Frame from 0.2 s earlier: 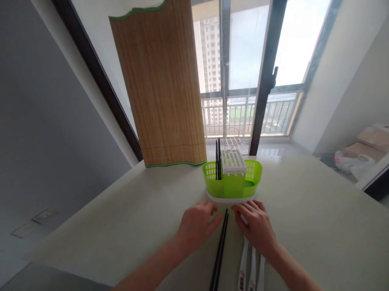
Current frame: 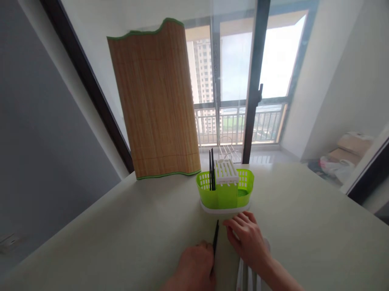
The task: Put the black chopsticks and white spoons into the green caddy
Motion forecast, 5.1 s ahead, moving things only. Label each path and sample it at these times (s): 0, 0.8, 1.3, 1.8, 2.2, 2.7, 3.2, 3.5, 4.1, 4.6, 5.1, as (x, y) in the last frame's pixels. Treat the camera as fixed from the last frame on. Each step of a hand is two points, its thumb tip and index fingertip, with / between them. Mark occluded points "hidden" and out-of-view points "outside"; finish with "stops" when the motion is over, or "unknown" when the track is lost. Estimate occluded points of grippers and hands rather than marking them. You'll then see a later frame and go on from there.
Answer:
pair of black chopsticks: (215, 247) (204, 227) (225, 218) (225, 226) (226, 231) (192, 149) (210, 168) (209, 168) (210, 172) stops
white plastic spoon: (241, 271) (241, 271) (241, 271) (241, 271) (241, 271) (241, 271) (241, 271) (241, 271) (241, 271) (241, 253) (219, 228)
left hand: (209, 272)/(211, 259) (193, 233)/(199, 234) (227, 222)/(227, 221) (225, 232)/(227, 231) (224, 238)/(225, 240) (197, 154)/(193, 154) (211, 172)/(210, 171) (209, 176)/(209, 173) (210, 191)/(208, 188) (239, 224)/(237, 220) (214, 201)/(211, 203)
right hand: (229, 226)/(223, 228) (222, 237)/(218, 233) (219, 241)/(214, 238) (218, 246)/(208, 241) (215, 249)/(212, 243) (221, 233)/(219, 233) (219, 225)/(225, 232) (218, 223)/(224, 230) (242, 209)/(237, 208) (243, 215)/(241, 220) (243, 214)/(240, 217)

